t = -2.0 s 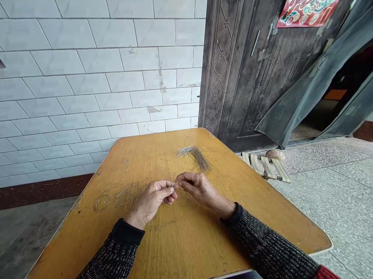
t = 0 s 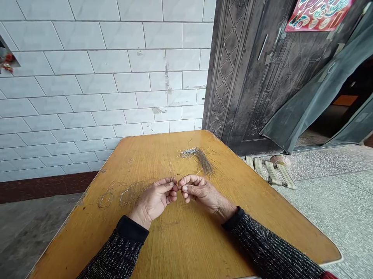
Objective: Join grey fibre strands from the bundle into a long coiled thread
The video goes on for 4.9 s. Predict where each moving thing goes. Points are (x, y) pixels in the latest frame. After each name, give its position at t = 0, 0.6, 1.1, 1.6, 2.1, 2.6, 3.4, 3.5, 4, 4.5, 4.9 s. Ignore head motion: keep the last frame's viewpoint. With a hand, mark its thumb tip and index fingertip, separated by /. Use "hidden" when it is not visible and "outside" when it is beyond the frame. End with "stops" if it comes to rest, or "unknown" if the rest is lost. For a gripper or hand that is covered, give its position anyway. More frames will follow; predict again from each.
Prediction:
thin grey wire strand: (177, 179) (178, 177) (177, 180) (179, 187) (180, 184) (183, 188) (181, 183) (181, 182) (182, 170) (185, 186) (187, 185)
left hand: (175, 185)/(175, 183) (173, 182)/(173, 180) (174, 182)/(174, 181) (180, 191)/(180, 196) (182, 188)/(180, 190) (185, 192)/(183, 192) (182, 185)/(180, 188) (182, 185)/(180, 187) (179, 183)/(178, 185) (183, 186)/(182, 190) (185, 187)/(183, 191)
right hand: (182, 188)/(181, 186) (183, 186)/(180, 183) (181, 186)/(181, 186) (183, 186)/(177, 181) (182, 179)/(185, 178) (184, 182)/(183, 182) (181, 179)/(188, 178) (182, 178)/(188, 177) (191, 168)/(190, 163) (187, 175)/(190, 173) (189, 173)/(192, 170)

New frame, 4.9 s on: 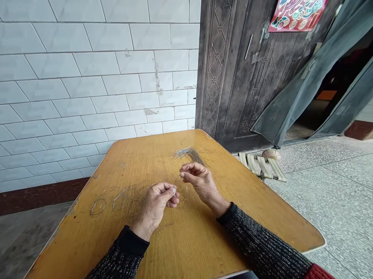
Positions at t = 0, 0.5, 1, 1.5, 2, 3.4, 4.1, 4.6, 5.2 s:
thin grey wire strand: (180, 186) (179, 185) (179, 186) (179, 186) (172, 183) (177, 187) (177, 185) (174, 183) (174, 182)
left hand: (178, 188)/(176, 192) (177, 188)/(176, 191) (177, 188)/(175, 192) (176, 187)/(174, 191) (168, 180)/(169, 183) (174, 187)/(172, 186) (177, 191)/(174, 192) (172, 189)/(176, 184) (173, 188)/(174, 185)
right hand: (181, 174)/(184, 171) (181, 175)/(185, 169) (185, 170)/(187, 168) (186, 167)/(187, 167) (176, 178)/(182, 183) (177, 178)/(181, 183) (177, 179)/(182, 184) (177, 183)/(181, 188) (175, 180)/(179, 185)

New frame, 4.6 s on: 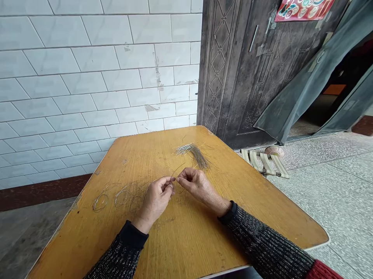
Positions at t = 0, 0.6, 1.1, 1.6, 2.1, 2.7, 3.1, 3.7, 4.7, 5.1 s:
left hand: (174, 185)/(177, 181) (174, 185)/(176, 182) (170, 178)/(173, 178) (169, 178)/(168, 177) stops
right hand: (178, 179)/(182, 184) (176, 176)/(180, 182) (178, 173)/(182, 180) (181, 169)/(181, 177) (176, 186)/(177, 182) (177, 179)/(180, 187) (177, 178)/(180, 187) (178, 178)/(181, 186) (175, 186)/(176, 187) (176, 186)/(178, 189)

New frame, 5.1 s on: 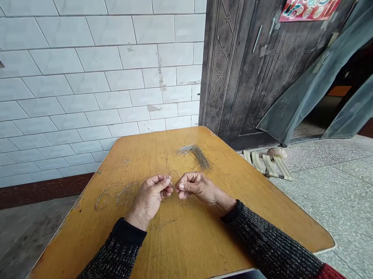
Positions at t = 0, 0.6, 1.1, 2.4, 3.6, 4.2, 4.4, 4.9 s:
thin grey wire strand: (174, 176) (177, 180) (177, 180) (167, 195) stops
left hand: (172, 180)/(169, 180) (174, 181)/(174, 180) (170, 177)/(173, 179) (157, 170)/(160, 171) (165, 175)/(169, 177) stops
right hand: (179, 186)/(180, 189) (181, 176)/(185, 180) (181, 174)/(186, 179) (173, 185)/(172, 190) (209, 148)/(207, 150) (215, 153)/(209, 150) (214, 155)/(212, 156) (206, 157)/(209, 161)

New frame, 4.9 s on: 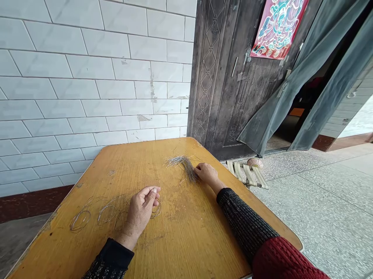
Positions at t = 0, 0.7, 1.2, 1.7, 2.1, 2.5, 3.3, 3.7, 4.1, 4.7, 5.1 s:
thin grey wire strand: hidden (188, 156) (196, 141) (171, 177) (162, 190) (159, 185) (156, 176) (159, 179) (166, 178) (166, 180) (169, 182)
left hand: (157, 189)/(160, 191) (157, 191)/(162, 194) (157, 191)/(162, 193) (154, 186)/(158, 186) (165, 193)/(161, 197) (153, 186)/(149, 186) (158, 189)/(157, 189) (160, 192)/(160, 185) (161, 195)/(164, 188) (163, 194)/(165, 193) (163, 196)/(165, 196)
right hand: (194, 168)/(197, 172) (187, 154)/(189, 152) (197, 133)/(198, 139) (175, 181)/(171, 183) (169, 198)/(163, 195) (165, 187)/(163, 187) (169, 184)/(163, 180) (172, 191)/(164, 184) (173, 195)/(165, 189) (174, 196)/(167, 193) (173, 197)/(167, 194)

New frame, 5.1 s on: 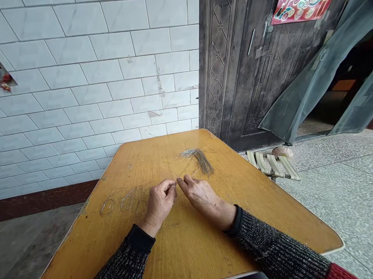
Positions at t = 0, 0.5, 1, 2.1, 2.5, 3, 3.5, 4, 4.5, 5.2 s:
thin grey wire strand: (181, 174) (179, 173) (179, 176) (172, 173) (175, 175) (176, 178) (174, 174) (177, 176) (179, 183) (178, 184)
left hand: (176, 186)/(179, 187) (177, 191)/(179, 192) (179, 190)/(181, 192) (174, 184)/(174, 183) (176, 188)/(175, 186) (178, 187)/(178, 188) (172, 183)/(172, 183) (175, 185)/(175, 184) (177, 187)/(177, 186) (178, 190)/(179, 194)
right hand: (186, 188)/(181, 185) (183, 183)/(180, 183) (181, 179)/(179, 184) (178, 177)/(181, 183) (181, 177)/(185, 183) (180, 179)/(185, 184) (180, 177)/(182, 182) (179, 180)/(182, 182) (180, 177)/(183, 182) (182, 183)/(182, 186)

